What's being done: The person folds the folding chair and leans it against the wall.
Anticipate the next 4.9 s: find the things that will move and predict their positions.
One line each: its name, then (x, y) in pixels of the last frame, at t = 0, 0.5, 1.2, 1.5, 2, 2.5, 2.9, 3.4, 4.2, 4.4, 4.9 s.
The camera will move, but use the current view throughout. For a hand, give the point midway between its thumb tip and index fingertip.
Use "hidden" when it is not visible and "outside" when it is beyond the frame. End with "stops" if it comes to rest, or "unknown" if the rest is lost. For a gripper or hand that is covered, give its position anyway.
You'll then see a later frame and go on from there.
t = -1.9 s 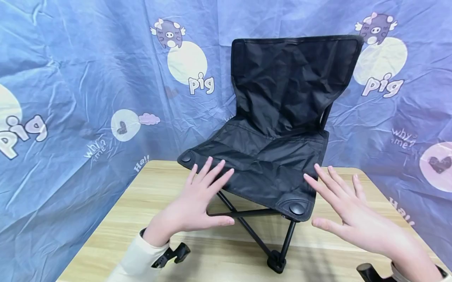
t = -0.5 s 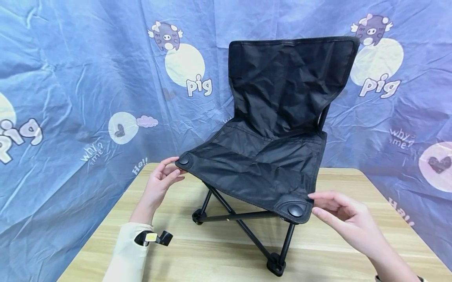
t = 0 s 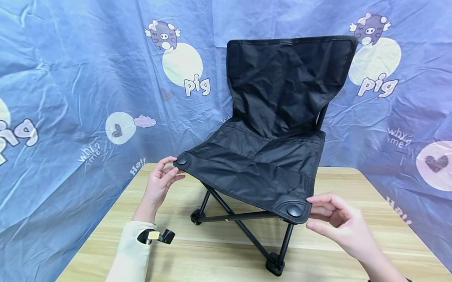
left hand: (179, 165) (179, 165) (180, 164) (181, 163) (184, 161) (186, 160) (189, 159) (190, 157) (195, 156) stops
right hand: (313, 215) (310, 217) (310, 214) (310, 212) (311, 207) (312, 202) (313, 199) (313, 193) (315, 185) stops

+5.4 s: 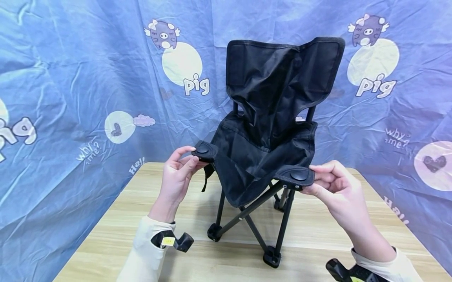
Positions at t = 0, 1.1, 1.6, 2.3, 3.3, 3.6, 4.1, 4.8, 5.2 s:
left hand: (199, 154) (203, 155) (208, 155) (214, 156) (226, 158) (228, 158) (233, 161) (227, 163) (220, 166)
right hand: (312, 180) (311, 174) (311, 171) (306, 167) (302, 163) (301, 162) (299, 163) (304, 162) (308, 165)

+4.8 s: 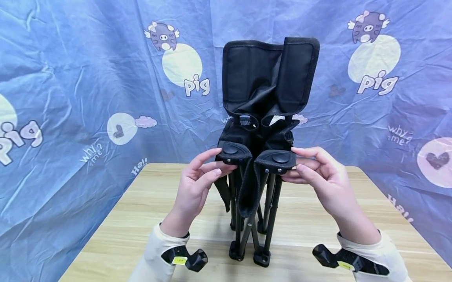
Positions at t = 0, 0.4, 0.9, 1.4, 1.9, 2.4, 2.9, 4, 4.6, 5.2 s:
left hand: (224, 162) (218, 165) (198, 177) (205, 206) (225, 238) (235, 250) (237, 253) (238, 252) (240, 244) (241, 237)
right hand: (301, 160) (305, 163) (311, 177) (302, 201) (289, 233) (276, 255) (269, 261) (270, 259) (271, 249) (270, 242)

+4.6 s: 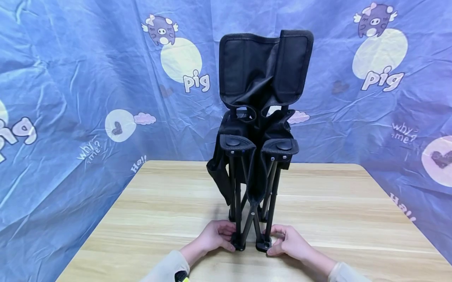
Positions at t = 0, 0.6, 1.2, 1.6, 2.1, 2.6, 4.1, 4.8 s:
black folding chair: (256, 136) (257, 132) (257, 128) (257, 126) (256, 123) (255, 120) (253, 113) (252, 111)
left hand: (240, 243) (241, 236) (241, 228) (242, 224) (242, 219) (243, 213) (243, 198) (242, 192)
right hand: (271, 248) (271, 242) (271, 234) (272, 229) (271, 223) (271, 217) (267, 201) (267, 195)

